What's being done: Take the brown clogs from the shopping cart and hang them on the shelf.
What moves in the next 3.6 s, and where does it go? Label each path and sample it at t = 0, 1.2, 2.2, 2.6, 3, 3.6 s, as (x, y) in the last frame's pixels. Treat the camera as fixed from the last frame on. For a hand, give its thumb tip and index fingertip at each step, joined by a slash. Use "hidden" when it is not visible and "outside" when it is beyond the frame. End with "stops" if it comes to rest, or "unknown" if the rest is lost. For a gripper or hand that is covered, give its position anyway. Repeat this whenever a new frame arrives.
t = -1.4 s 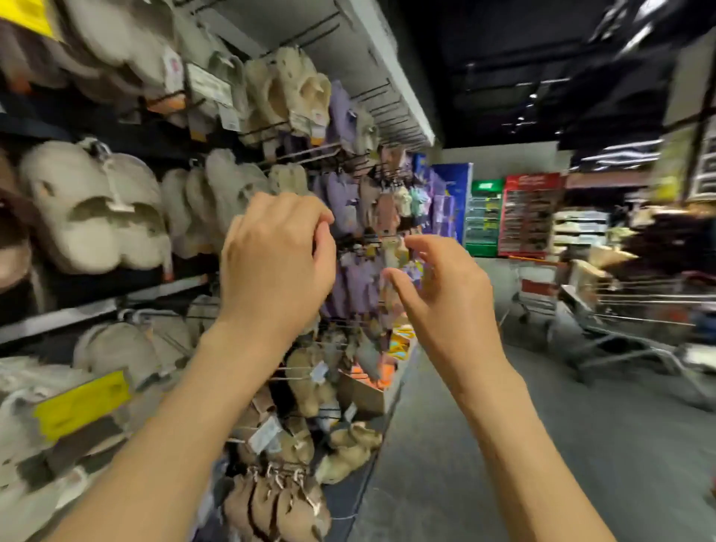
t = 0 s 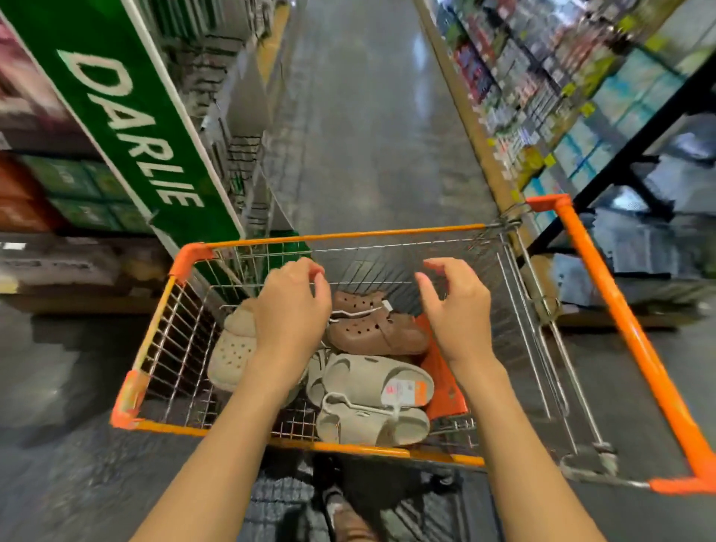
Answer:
brown clogs: (375, 326) (362, 326) (293, 284) (55, 280) hidden hidden
left hand: (315, 268)/(317, 265) (340, 309)/(317, 299) (236, 250)/(247, 255) outside unknown
right hand: (421, 274)/(424, 264) (381, 308)/(386, 307) (319, 273)/(312, 273) (128, 243)/(106, 249) unknown

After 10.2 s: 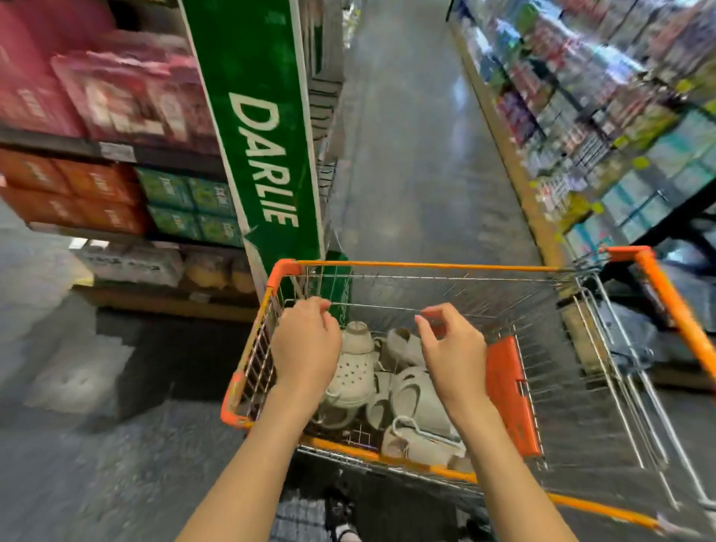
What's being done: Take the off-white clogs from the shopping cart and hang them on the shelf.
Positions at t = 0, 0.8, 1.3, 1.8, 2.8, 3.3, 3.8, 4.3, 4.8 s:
off-white clogs: (351, 371) (334, 345) (331, 345) (316, 357) hidden hidden hidden hidden hidden
left hand: (323, 306)/(325, 296) (325, 355)/(317, 350) (312, 355)/(313, 362) (287, 276)/(281, 297) unknown
right hand: (418, 316)/(421, 317) (334, 373)/(333, 378) (313, 361)/(322, 357) (277, 296)/(284, 290) unknown

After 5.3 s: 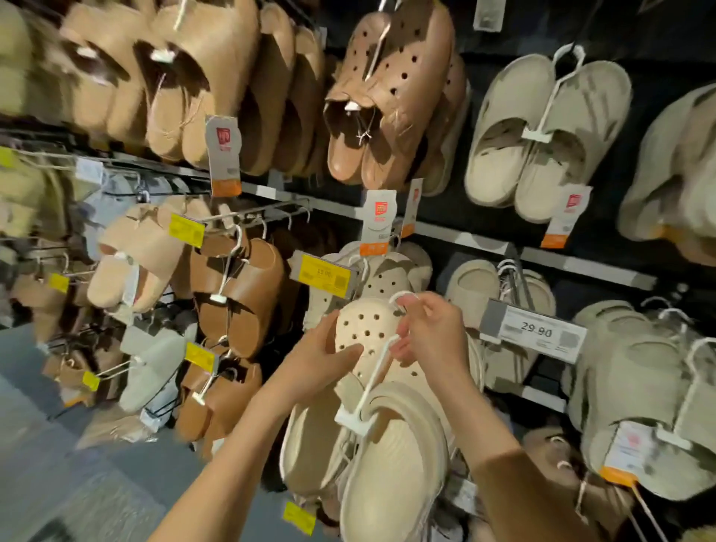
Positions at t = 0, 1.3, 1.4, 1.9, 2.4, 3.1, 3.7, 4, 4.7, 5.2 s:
off-white clogs: (375, 419) (325, 363) (326, 364) (304, 361) stops
left hand: (363, 347)/(353, 314) (316, 317)/(299, 288) (316, 321)/(293, 289) (268, 338)/(247, 332) unknown
right hand: (404, 303)/(392, 306) (338, 299)/(330, 292) (339, 302)/(330, 297) (316, 323)/(314, 324) outside unknown

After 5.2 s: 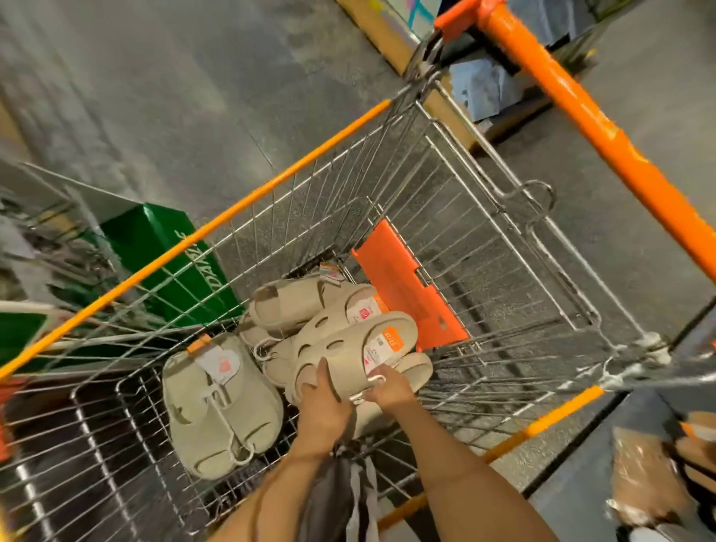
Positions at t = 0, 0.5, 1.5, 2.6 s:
light gray slippers: (358, 369) (308, 387) hidden hidden
left hand: (347, 396)/(321, 356) (282, 404)/(267, 350) unknown
right hand: (361, 397)/(366, 380) (321, 374)/(320, 375) unknown

